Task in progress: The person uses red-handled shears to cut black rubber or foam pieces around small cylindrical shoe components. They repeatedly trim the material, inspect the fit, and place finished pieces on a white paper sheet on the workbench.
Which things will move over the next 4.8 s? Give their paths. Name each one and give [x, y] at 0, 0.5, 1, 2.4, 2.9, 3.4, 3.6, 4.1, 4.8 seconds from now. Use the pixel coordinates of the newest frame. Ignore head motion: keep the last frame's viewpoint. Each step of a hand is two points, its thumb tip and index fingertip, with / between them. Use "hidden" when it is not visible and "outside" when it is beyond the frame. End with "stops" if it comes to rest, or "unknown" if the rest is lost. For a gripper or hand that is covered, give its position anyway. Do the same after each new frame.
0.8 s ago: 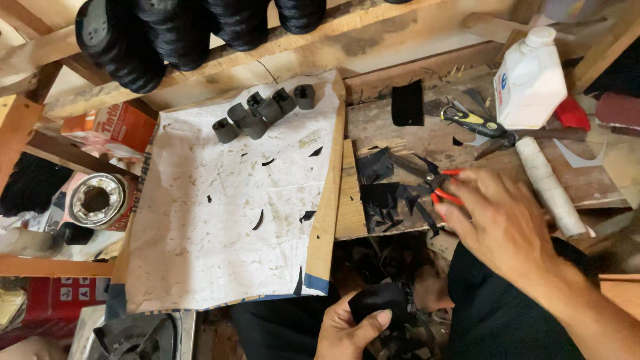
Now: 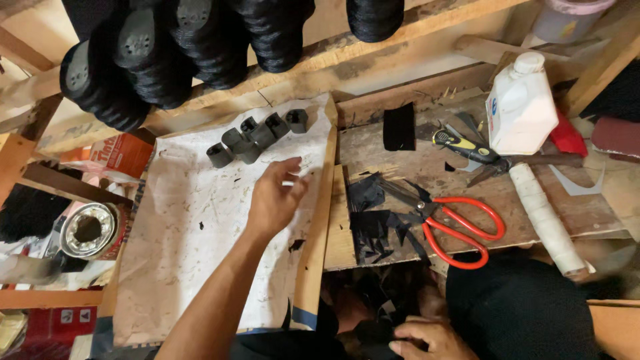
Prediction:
black fabric piece: [374, 338] hidden hidden outside outside outside outside outside outside
small dark gray heel block: [297, 120] [304, 111] [306, 165] [365, 352] [371, 356] [369, 354] [370, 357] outside outside
left hand: [307, 179]/[298, 160] [317, 106]/[300, 91] [307, 159]/[305, 137] outside/[352, 332] outside/[358, 336] outside/[357, 334] outside/[361, 336] outside/[355, 340] outside

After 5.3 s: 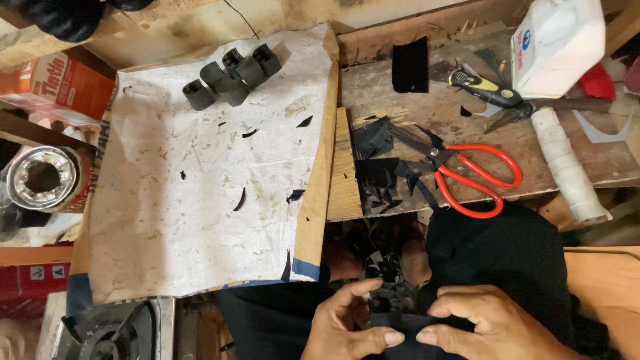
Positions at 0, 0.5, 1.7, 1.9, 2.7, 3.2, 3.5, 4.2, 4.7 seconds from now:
black fabric piece: [408, 334] [409, 337] [411, 343] [410, 350] [406, 333] [408, 346] [404, 346] [397, 329] [389, 325]
small dark gray heel block: [388, 314] [391, 320] [391, 321] [389, 329] [393, 310] [390, 326] [390, 337] [379, 311] [383, 312]
left hand: [392, 335]/[382, 286] [389, 355]/[390, 302] [393, 349]/[382, 301] outside/[391, 317] [398, 341]/[388, 290] [394, 356]/[383, 304] outside/[385, 317] [383, 324]/[373, 290] [380, 336]/[377, 286]
right hand: [430, 340]/[436, 330] [431, 326]/[435, 324] [432, 349]/[438, 332] [431, 342]/[435, 333] [415, 320]/[422, 313] [433, 350]/[441, 339] [427, 347]/[431, 340] [421, 342]/[426, 334] [410, 324]/[414, 314]

